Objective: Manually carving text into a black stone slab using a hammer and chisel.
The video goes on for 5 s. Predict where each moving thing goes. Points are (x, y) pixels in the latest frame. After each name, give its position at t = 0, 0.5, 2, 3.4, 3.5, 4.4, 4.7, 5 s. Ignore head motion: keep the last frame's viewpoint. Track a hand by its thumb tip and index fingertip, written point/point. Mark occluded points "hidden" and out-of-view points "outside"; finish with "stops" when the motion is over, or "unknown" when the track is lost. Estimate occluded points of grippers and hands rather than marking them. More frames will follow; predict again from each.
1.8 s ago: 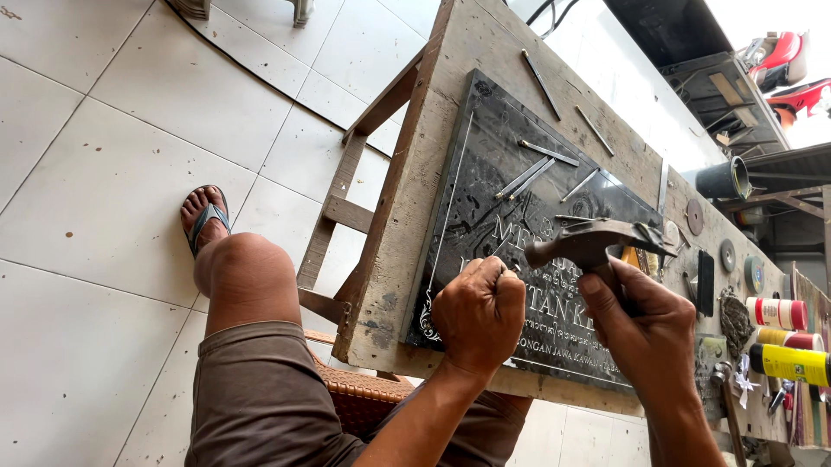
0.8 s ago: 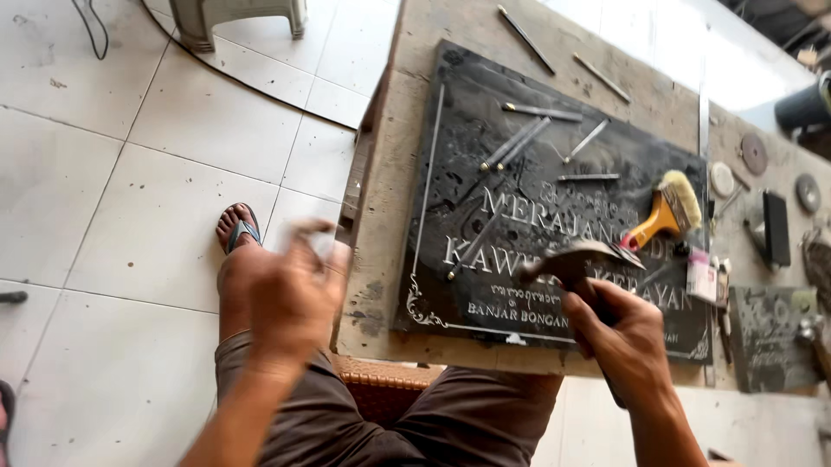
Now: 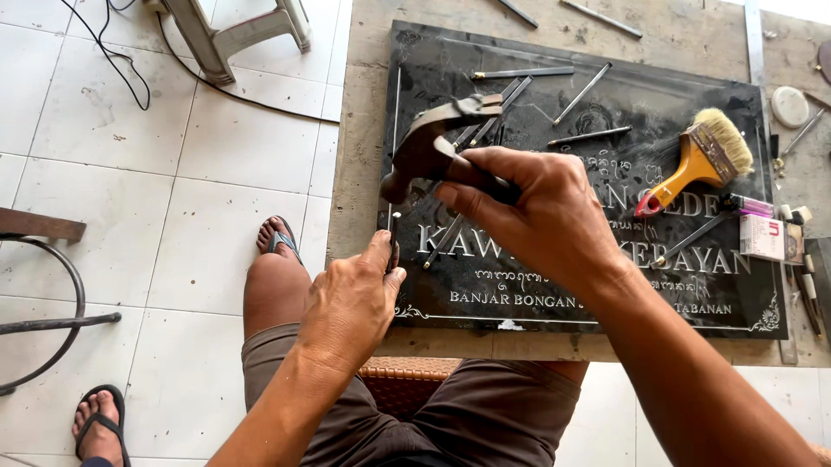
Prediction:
claw hammer with dark handle: (474, 175) (399, 195) (547, 284) (560, 309) (563, 304) (489, 236) (414, 236) (342, 259)
thin steel chisel: (393, 243) (365, 257) (214, 237) (428, 270) (430, 272) (398, 260) (372, 271) (356, 291)
left hand: (400, 275)/(384, 248) (389, 278)/(375, 273) (265, 240)/(282, 228) (422, 297)/(411, 291) (421, 297)/(413, 291) (408, 292)/(395, 262) (395, 287)/(381, 279) (380, 294)/(370, 295)
right hand: (445, 206)/(446, 195) (376, 203)/(395, 188) (525, 277)/(521, 275) (520, 314)/(540, 297) (523, 306)/(539, 292) (458, 253)/(465, 212) (393, 250)/(409, 214) (332, 278)/(380, 255)

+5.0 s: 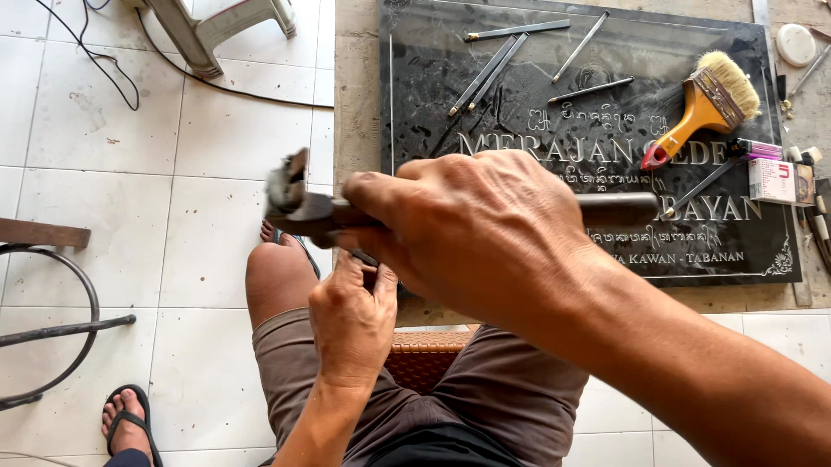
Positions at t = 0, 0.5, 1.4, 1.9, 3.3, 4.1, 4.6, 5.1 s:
claw hammer with dark handle: (348, 214) (400, 204) (429, 314) (339, 338) (551, 219) (562, 227) (477, 181) (356, 194)
thin steel chisel: (364, 258) (337, 268) (337, 306) hidden hidden (402, 233) (400, 235) (364, 279)
left hand: (388, 260)/(378, 261) (355, 285)/(343, 251) (385, 287)/(379, 276) (391, 296)/(385, 304) (359, 286)/(354, 242) (416, 258)/(401, 228) (417, 253)/(401, 237) (383, 270)/(376, 253)
right hand: (339, 232)/(385, 209) (380, 230)/(381, 190) (422, 320)/(413, 283) (347, 338)/(352, 306) (531, 212)/(525, 206) (534, 241)/(532, 224) (465, 195)/(471, 162) (354, 214)/(406, 209)

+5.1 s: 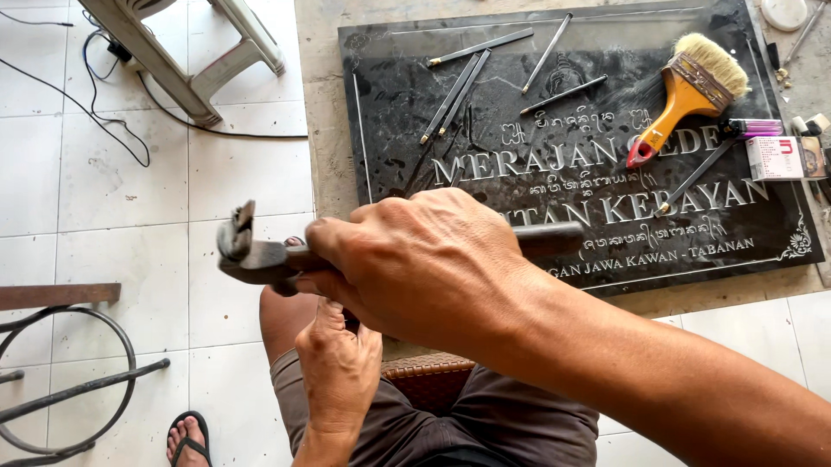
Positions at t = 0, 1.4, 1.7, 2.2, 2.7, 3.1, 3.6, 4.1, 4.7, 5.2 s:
claw hammer with dark handle: (305, 257) (342, 237) (404, 194) (528, 233) (528, 238) (529, 240) (514, 260) (324, 256) (366, 175) (430, 169)
thin steel chisel: (349, 319) (356, 276) (382, 259) (281, 258) (264, 242) (303, 288) (342, 282) (343, 285) (373, 245) (398, 241)
left hand: (367, 308)/(357, 293) (388, 295)/(376, 289) (400, 287)/(388, 282) (333, 272)/(305, 253) (275, 251)/(274, 239) (336, 292)/(326, 282) (382, 291)/(363, 287) (379, 292)/(362, 285) (395, 277)/(381, 272) (404, 279)/(390, 271)
right hand: (304, 278)/(360, 262) (323, 268)/(342, 232) (382, 215)/(396, 201) (509, 235)/(509, 238) (511, 247)/(504, 239) (508, 245)/(503, 240) (490, 281)/(488, 260) (301, 288)/(314, 248) (345, 208)/(352, 192) (409, 189)/(413, 172)

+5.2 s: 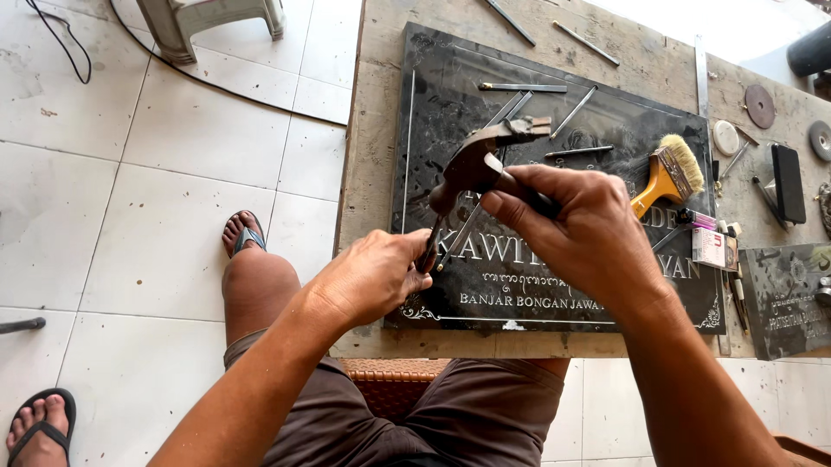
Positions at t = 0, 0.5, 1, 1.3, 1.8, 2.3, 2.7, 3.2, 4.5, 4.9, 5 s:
claw hammer with dark handle: (513, 185) (531, 244) (541, 251) (543, 238) (440, 219) (411, 234) (384, 256) (384, 229) (390, 338) (402, 256) (421, 225)
thin steel chisel: (431, 244) (398, 274) (396, 262) (400, 263) (374, 273) (344, 293) (351, 308) (368, 301) hidden (380, 277) (383, 263)
left hand: (428, 282)/(417, 272) (419, 290)/(406, 281) (415, 284)/(404, 261) (417, 284)/(398, 254) (407, 281)/(393, 281) (387, 284)/(370, 289) (377, 304)/(360, 281) (380, 296)/(373, 272) (372, 324)/(381, 316) (406, 291)/(396, 278) (414, 286)/(399, 277)
right hand: (492, 199)/(488, 184) (504, 259)/(507, 227) (517, 266)/(520, 248) (514, 256)/(515, 229) (431, 244)/(439, 216) (407, 256)/(414, 226) (383, 275)/(412, 253) (381, 236)/(420, 235) (391, 367)/(376, 298) (385, 272)/(388, 220) (400, 251)/(403, 205)

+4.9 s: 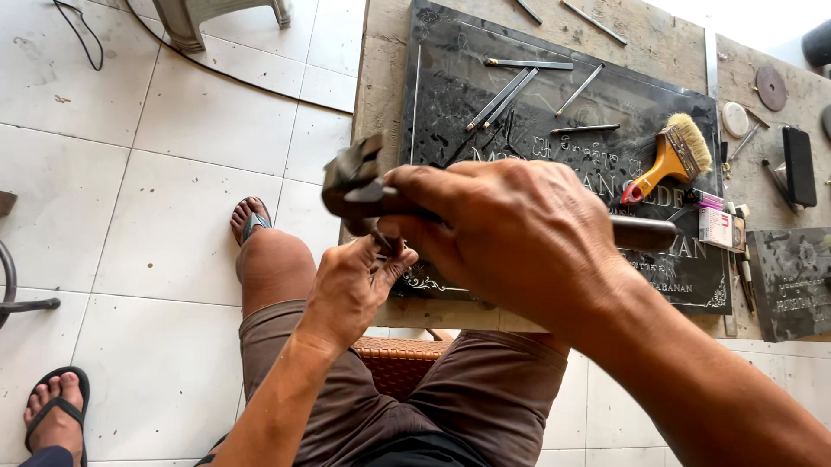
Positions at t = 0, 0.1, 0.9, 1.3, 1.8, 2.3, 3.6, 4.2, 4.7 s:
claw hammer with dark handle: (403, 204) (422, 174) (582, 185) (599, 219) (541, 245) (539, 252) (389, 266) (568, 244) (551, 272)
thin steel chisel: (383, 243) (386, 229) (467, 223) (393, 203) (288, 174) (333, 257) hidden (266, 185) (425, 232)
left hand: (409, 257)/(399, 243) (416, 251)/(402, 243) (435, 256)/(440, 246) (438, 252)/(454, 255) (305, 201)/(311, 185) (375, 260)/(357, 253) (365, 289)/(364, 297) (283, 196)/(289, 187) (426, 258)/(423, 231)
right hand: (387, 217)/(389, 171) (400, 197)/(404, 156) (551, 206)/(552, 184) (573, 234)/(572, 214) (538, 238)/(527, 244) (524, 246)/(528, 269) (413, 263)/(426, 247) (539, 258)/(532, 247) (530, 289)/(527, 277)

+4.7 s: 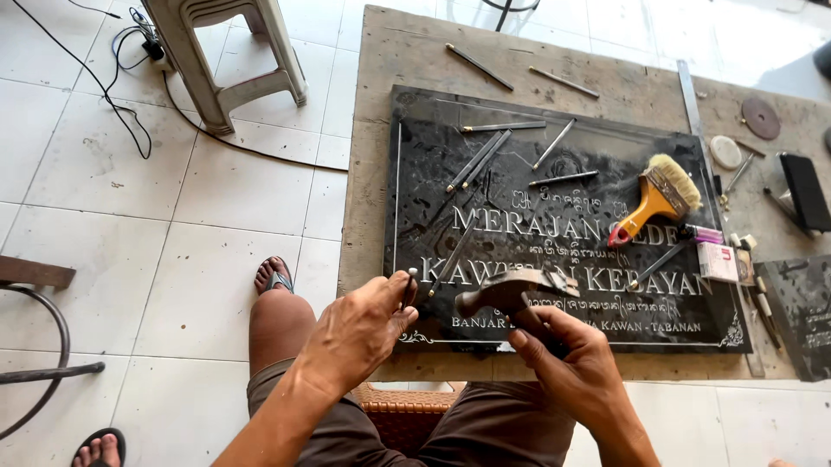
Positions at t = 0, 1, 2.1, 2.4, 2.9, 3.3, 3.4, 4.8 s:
claw hammer with dark handle: (532, 320) (544, 302) (401, 240) (355, 247) (410, 279) (384, 266) (377, 266) (534, 299)
thin steel chisel: (409, 289) (446, 299) (371, 291) (356, 296) (358, 314) (361, 307) (365, 304) (277, 244)
left hand: (411, 314)/(407, 288) (394, 319)/(424, 302) (396, 304)/(384, 300) (386, 305)/(373, 309) (391, 321)/(375, 308) (391, 316)/(378, 312) (393, 315)/(380, 310) (302, 265)/(297, 250)
right hand: (512, 339)/(511, 326) (525, 312)/(532, 288) (385, 252)/(400, 230) (344, 267)/(374, 250) (394, 301)/(409, 271) (365, 290)/(378, 260) (363, 284)/(373, 252) (523, 300)/(514, 291)

